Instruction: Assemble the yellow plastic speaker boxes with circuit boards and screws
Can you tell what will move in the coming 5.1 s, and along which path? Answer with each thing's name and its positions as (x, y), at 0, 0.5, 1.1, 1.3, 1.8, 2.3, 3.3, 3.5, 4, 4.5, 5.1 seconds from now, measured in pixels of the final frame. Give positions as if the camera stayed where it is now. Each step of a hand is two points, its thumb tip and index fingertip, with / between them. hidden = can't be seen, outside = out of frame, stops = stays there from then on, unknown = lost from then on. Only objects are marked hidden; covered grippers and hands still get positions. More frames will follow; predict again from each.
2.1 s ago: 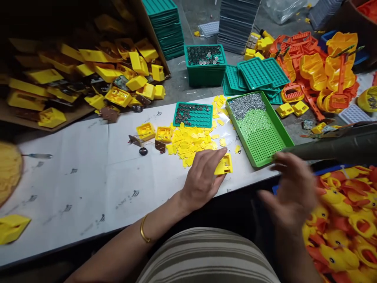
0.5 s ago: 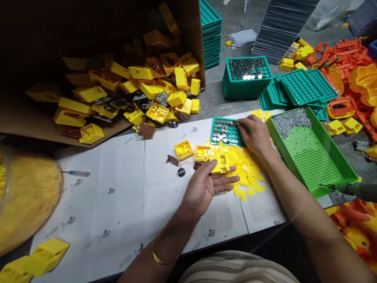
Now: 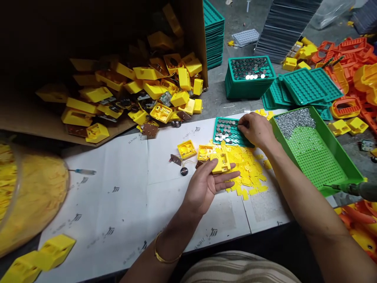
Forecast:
silver button battery: (239, 123) (226, 159) (226, 160) (226, 160) (225, 161) (224, 162) hidden hidden hidden (220, 162) (227, 165)
left hand: (219, 160)/(221, 162) (221, 160)/(223, 156) (222, 162)/(224, 158) (225, 164)/(226, 158) (228, 164)/(228, 156) (220, 159)/(223, 157) (222, 159)/(224, 155) (227, 163)/(228, 159) (225, 164)/(227, 160) (209, 156)/(218, 148) (221, 164)/(224, 155)
right hand: (240, 125)/(238, 125) (230, 158)/(228, 160) (232, 159)/(227, 163) (233, 163)/(229, 168) (235, 164)/(233, 167) (232, 141)/(229, 140) (228, 165)/(225, 166) (230, 168)/(229, 171) (228, 169)/(225, 159) (223, 175)/(219, 166) (232, 177)/(230, 172)

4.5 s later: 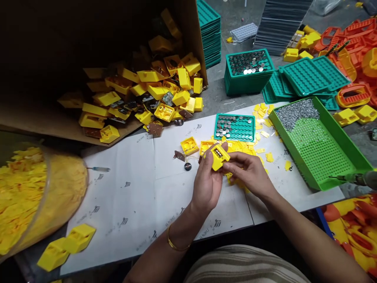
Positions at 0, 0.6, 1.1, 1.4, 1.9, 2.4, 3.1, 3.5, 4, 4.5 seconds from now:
yellow plastic speaker box: (219, 156) (224, 160) (240, 163) (239, 165) (240, 167) (247, 170) (243, 172) (252, 176) (289, 184) (289, 179)
gray electric screwdriver: (366, 178) (366, 178) (366, 178) (366, 178) (366, 178) (366, 178) (366, 178) (366, 178) outside outside
flat yellow battery cover: hidden hidden hidden hidden (263, 148) (263, 169) (244, 169) (253, 173) (289, 181) (289, 176)
silver button battery: (220, 156) (227, 158) (233, 160) (237, 161) (238, 163) (247, 166) hidden hidden hidden hidden
left hand: (209, 150)/(218, 143) (219, 156)/(223, 148) (238, 166)/(229, 157) (238, 165)/(231, 154) (238, 167)/(236, 156) (243, 168)/(241, 158) (244, 169)/(241, 162) (249, 170)/(249, 167) (302, 182)/(287, 175) (300, 175)/(286, 172)
right hand: (222, 166)/(219, 159) (230, 168)/(229, 165) (260, 154)/(254, 149) (260, 152)/(255, 152) (266, 150)/(258, 149) (264, 171)/(259, 163) (245, 171)/(246, 169) unknown

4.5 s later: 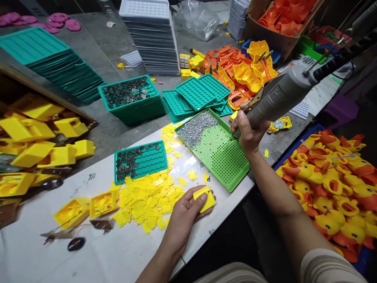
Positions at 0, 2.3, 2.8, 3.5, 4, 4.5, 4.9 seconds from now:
yellow plastic speaker box: (204, 199) outside hidden hidden hidden hidden hidden
yellow plastic speaker box: (72, 213) (72, 213) (72, 213) (31, 269) outside outside outside
small circuit board: (58, 235) (58, 235) (58, 235) (47, 279) outside outside outside
small round black speaker: (77, 244) (77, 244) (77, 244) (77, 244) (80, 253) (71, 268) (78, 248)
left hand: (208, 192)/(206, 188) outside outside/(16, 250) outside/(48, 249) outside outside outside

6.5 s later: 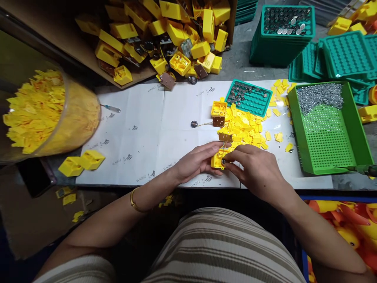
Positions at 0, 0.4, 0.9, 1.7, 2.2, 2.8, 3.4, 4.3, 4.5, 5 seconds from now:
yellow plastic speaker box: (220, 160) (223, 157) (224, 160) (223, 154) (225, 159) (228, 162) stops
small circuit board: (225, 138) (228, 138) (233, 143) (236, 161) (236, 169) (235, 167) (232, 167) (231, 165) stops
small round black speaker: (224, 161) (226, 159) (227, 164) (226, 158) (228, 161) (231, 165) hidden hidden hidden hidden
left hand: (220, 148)/(231, 146) (226, 163)/(232, 150) (234, 168)/(231, 155) (226, 158)/(230, 144) (225, 165)/(231, 148) (231, 169)/(237, 153) (230, 168)/(235, 152) (230, 172)/(235, 153) stops
right hand: (226, 163)/(226, 163) (231, 161)/(231, 160) (249, 150)/(241, 137) (235, 163)/(230, 159) (236, 172)/(228, 170) (240, 177)/(226, 170) (239, 169)/(235, 165) (238, 164)/(234, 164) stops

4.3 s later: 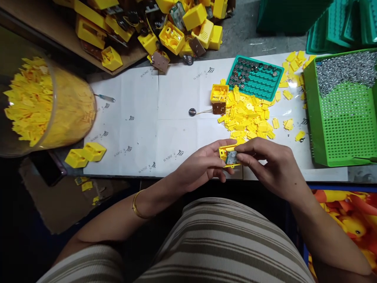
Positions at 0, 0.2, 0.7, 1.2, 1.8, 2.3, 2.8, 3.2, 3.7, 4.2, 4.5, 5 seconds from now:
yellow plastic speaker box: (230, 156) (230, 154) (231, 154) (230, 156) (228, 150) (240, 136) (279, 133) (292, 136) (282, 141) (286, 140) (294, 151) (296, 151)
small circuit board: (232, 157) (231, 152) (233, 155) (230, 156) (228, 151) (241, 137) (280, 133) (292, 137) (283, 141) (286, 140) (294, 151) (296, 151)
left hand: (230, 164)/(237, 143) (230, 164)/(237, 141) (232, 165)/(237, 143) (233, 164)/(238, 142) (233, 150)/(237, 138) (244, 137)/(244, 123) (286, 134)/(280, 117) (300, 140)/(292, 123) (295, 144)/(288, 128) (288, 142)/(289, 137) (304, 152)/(295, 142) (306, 152)/(296, 142)
right hand: (240, 156)/(235, 156) (239, 153)/(236, 151) (240, 154)/(236, 154) (235, 152)/(232, 155) (237, 150)/(230, 144) unknown

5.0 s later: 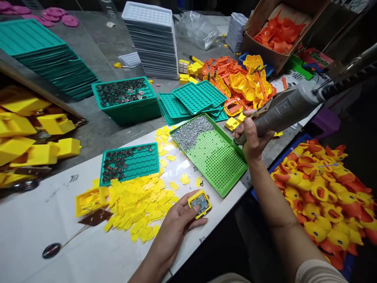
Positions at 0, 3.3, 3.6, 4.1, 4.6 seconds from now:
yellow plastic speaker box: (200, 204) (152, 234) (125, 239) (125, 229) (124, 227)
gray electric screwdriver: (282, 112) (270, 164) stops
left hand: (203, 204)/(200, 192) (155, 247)/(165, 210) (122, 252)/(137, 210) (123, 235)/(133, 205) (122, 234)/(133, 205)
right hand: (246, 119)/(243, 118) (167, 204)/(161, 176) (136, 166)/(136, 148) (145, 154)/(146, 152) (140, 152)/(138, 150)

